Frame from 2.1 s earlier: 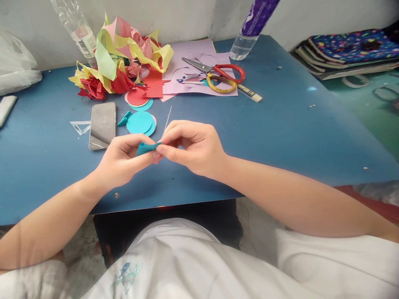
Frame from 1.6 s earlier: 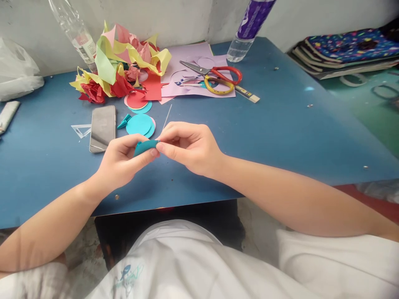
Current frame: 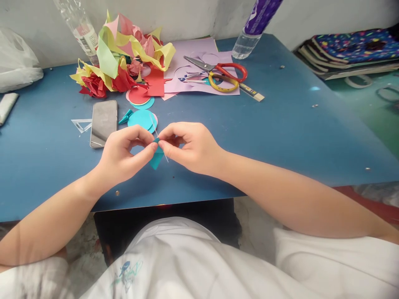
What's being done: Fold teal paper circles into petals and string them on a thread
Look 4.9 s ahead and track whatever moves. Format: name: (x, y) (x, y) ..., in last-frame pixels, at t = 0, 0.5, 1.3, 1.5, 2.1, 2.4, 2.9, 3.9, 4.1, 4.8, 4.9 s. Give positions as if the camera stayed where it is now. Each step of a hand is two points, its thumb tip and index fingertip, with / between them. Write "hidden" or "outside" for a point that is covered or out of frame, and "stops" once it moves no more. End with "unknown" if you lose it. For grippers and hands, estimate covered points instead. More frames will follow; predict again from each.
folded teal paper petal: (156, 156) (158, 158) (162, 151) (161, 151) (160, 154) (159, 155) (154, 133) (153, 139) (156, 150) stops
thin metal needle: (160, 143) hidden hidden hidden hidden hidden (174, 114) (162, 127) (159, 132) (174, 136) (174, 136)
left hand: (165, 148)/(154, 148) (170, 142)/(157, 142) (170, 139)/(156, 141) (170, 140)/(156, 141) (170, 140)/(158, 141) (167, 137)/(159, 140) (169, 147)/(157, 128) (171, 144)/(152, 141) (171, 142)/(152, 144) (166, 138)/(158, 140) (167, 138)/(157, 141)
right hand: (157, 147)/(161, 150) (159, 146)/(170, 142) (152, 148)/(175, 134) (153, 146)/(174, 136) (152, 152)/(167, 142) (157, 150)/(157, 143) (153, 141)/(165, 132) (151, 147)/(156, 141) (153, 147)/(160, 142) (157, 143)/(170, 142) (157, 142)/(168, 142)

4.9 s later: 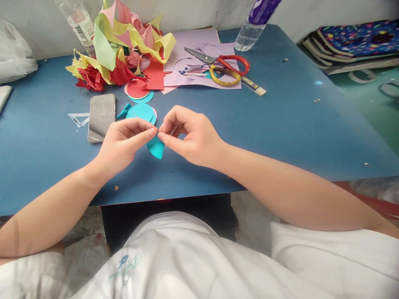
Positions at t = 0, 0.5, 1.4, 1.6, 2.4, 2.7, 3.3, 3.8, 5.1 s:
folded teal paper petal: (156, 147) (158, 147) (158, 149) (158, 150) (154, 138) (152, 128) (150, 128) (146, 128) (146, 129)
thin metal needle: (173, 130) (170, 133) (164, 141) (163, 141) (165, 111) (170, 105) (173, 111) (172, 113) (170, 110)
left hand: (166, 131)/(156, 135) (168, 131)/(156, 137) (166, 141)/(153, 118) (164, 142)/(153, 119) (147, 138)/(149, 114) (162, 147)/(152, 122) (168, 137)/(155, 124) (160, 133)/(153, 127) (167, 134)/(155, 126)
right hand: (156, 136)/(167, 136) (156, 135)/(168, 133) (148, 147)/(171, 133) (147, 149)/(171, 133) (148, 142)/(161, 134) (149, 133)/(162, 128) (148, 138)/(159, 130) (146, 135)/(157, 129) (146, 132)/(158, 132)

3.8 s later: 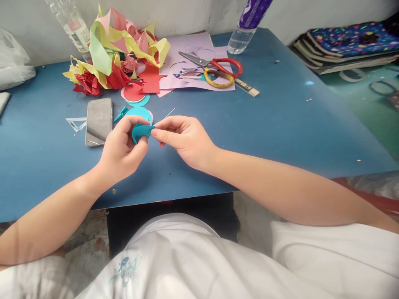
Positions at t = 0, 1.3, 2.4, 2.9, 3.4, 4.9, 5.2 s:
folded teal paper petal: (142, 132) (142, 133) (144, 134) (143, 137) (144, 138) (153, 149) (153, 147)
left hand: (155, 136)/(148, 130) (162, 137)/(151, 129) (166, 146)/(153, 133) (162, 145)/(152, 132) (162, 144)/(150, 137) (162, 135)/(152, 138) (163, 133)/(149, 140)
right hand: (141, 138)/(153, 132) (141, 135)/(154, 135) (149, 139)/(156, 142) (142, 143)/(153, 139) (142, 146)/(155, 140) (148, 142)/(164, 135) (151, 137)/(166, 135)

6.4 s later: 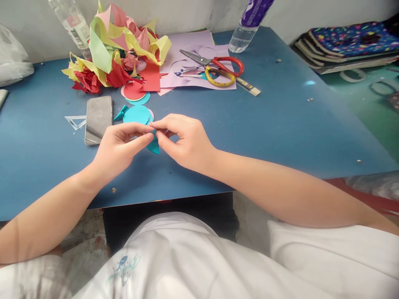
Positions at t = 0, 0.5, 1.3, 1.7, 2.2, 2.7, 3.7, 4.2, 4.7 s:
folded teal paper petal: (153, 145) (154, 142) (150, 144) (149, 146) (147, 150) (148, 150) (150, 147) (150, 149) (150, 138)
thin metal needle: hidden (154, 116) (151, 121) (149, 123) (146, 126) (148, 129) hidden hidden hidden
left hand: (157, 140)/(155, 133) (162, 138)/(154, 136) (155, 140)/(149, 139) (154, 139)/(148, 141) (155, 141)/(148, 145) (159, 138)/(151, 143) (160, 143)/(154, 140) stops
right hand: (158, 133)/(146, 133) (159, 131)/(150, 134) (152, 138)/(151, 136) (143, 141)/(149, 139) (139, 150)/(150, 140) (144, 149)/(154, 138) (155, 142)/(162, 138) (155, 145)/(176, 139) (154, 146)/(156, 142)

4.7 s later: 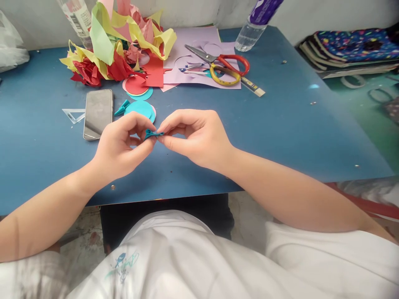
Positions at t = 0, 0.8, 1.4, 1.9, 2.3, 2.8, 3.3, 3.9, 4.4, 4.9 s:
folded teal paper petal: (153, 135) (153, 136) (146, 128) (148, 126) (144, 122) (146, 125) (146, 125) (147, 126) (146, 128) (144, 128)
thin metal needle: hidden (161, 129) (169, 114) (174, 118) (175, 119) (175, 120) (178, 119) (173, 117) (174, 117) (174, 111)
left hand: (160, 144)/(154, 136) (156, 146)/(152, 143) (160, 138)/(153, 124) (163, 136)/(154, 115) (159, 129)/(146, 119) (167, 135)/(151, 123) (166, 136)/(150, 119) (168, 135)/(155, 125) (167, 139)/(153, 125) (170, 141)/(153, 119)
right hand: (156, 143)/(159, 139) (159, 144)/(159, 139) (155, 126)/(162, 129) (150, 132)/(165, 128) (148, 133)/(166, 125) (157, 130)/(170, 122) (161, 131)/(166, 121) (153, 138)/(167, 119) (152, 142)/(173, 123) (150, 141)/(166, 117)

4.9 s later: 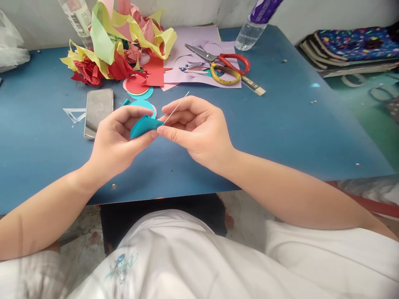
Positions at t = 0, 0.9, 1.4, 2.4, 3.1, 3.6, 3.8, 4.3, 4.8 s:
folded teal paper petal: (145, 126) (146, 129) (148, 131) (152, 124) (153, 122) (159, 121) (155, 135) (154, 141) (154, 139)
thin metal needle: (175, 109) (172, 104) (164, 105) (169, 106) (168, 101) (158, 100) (153, 107) (138, 124) (141, 121)
left hand: (171, 140)/(154, 117) (176, 140)/(150, 120) (173, 142)/(143, 128) (162, 136)/(149, 134) (157, 135)/(153, 131) (160, 133)/(158, 135) (163, 127)/(147, 128) (165, 140)/(153, 130) (165, 136)/(148, 122)
right hand: (151, 139)/(167, 116) (151, 135)/(171, 120) (155, 134)/(169, 126) (154, 130)/(173, 127) (152, 124)/(160, 117) (161, 119)/(158, 119) (157, 129)/(155, 132) (157, 136)/(161, 136) (159, 137)/(168, 133)

